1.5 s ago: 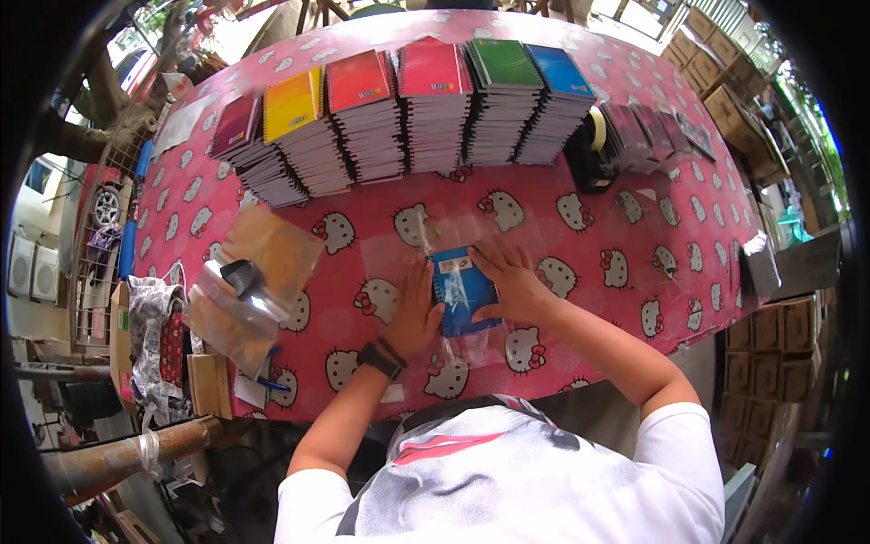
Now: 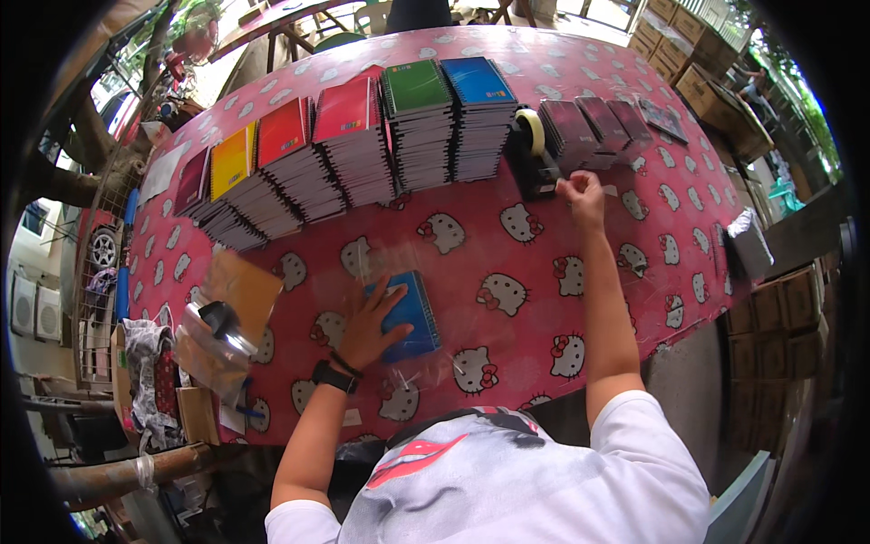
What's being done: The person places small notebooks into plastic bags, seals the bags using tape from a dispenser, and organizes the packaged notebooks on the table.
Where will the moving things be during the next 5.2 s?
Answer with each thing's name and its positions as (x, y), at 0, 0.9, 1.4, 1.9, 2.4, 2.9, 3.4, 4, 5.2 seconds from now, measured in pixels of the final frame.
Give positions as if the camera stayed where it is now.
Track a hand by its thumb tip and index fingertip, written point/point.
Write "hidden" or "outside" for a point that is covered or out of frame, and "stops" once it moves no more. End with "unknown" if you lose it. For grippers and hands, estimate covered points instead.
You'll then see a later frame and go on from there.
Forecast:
bundle of small spiral notebooks in clear plastic wrap: (404, 317) (416, 308) (405, 307) (385, 328) (381, 344) stops
left hand: (413, 330)/(403, 289) (419, 314)/(381, 258) (396, 342)/(363, 294) (400, 354)/(362, 300) (373, 366)/(351, 336) (368, 380)/(359, 345) (392, 399)/(391, 348) (385, 399)/(388, 356) (395, 361)/(374, 327)
right hand: (557, 179)/(569, 174) (436, 303)/(449, 273) (436, 337)/(437, 289) (404, 341)/(405, 293) (433, 351)/(433, 319) (451, 368)/(406, 351) (432, 384)/(387, 371) (545, 154)/(554, 162) (398, 358)/(396, 347)

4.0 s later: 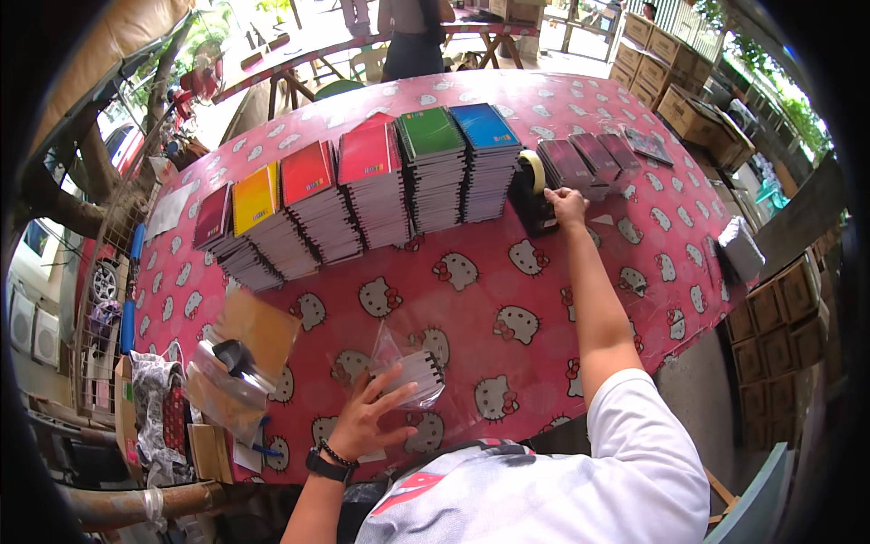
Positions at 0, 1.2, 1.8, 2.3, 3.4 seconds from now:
left hand: (412, 432)/(414, 390) (419, 395)/(401, 362) (414, 396)/(407, 374) (400, 373)/(372, 342) (439, 415)/(418, 379)
right hand: (544, 191)/(552, 197) (427, 390)/(425, 379) (430, 397)/(421, 373) (407, 379)/(415, 355) (562, 209)/(564, 213)

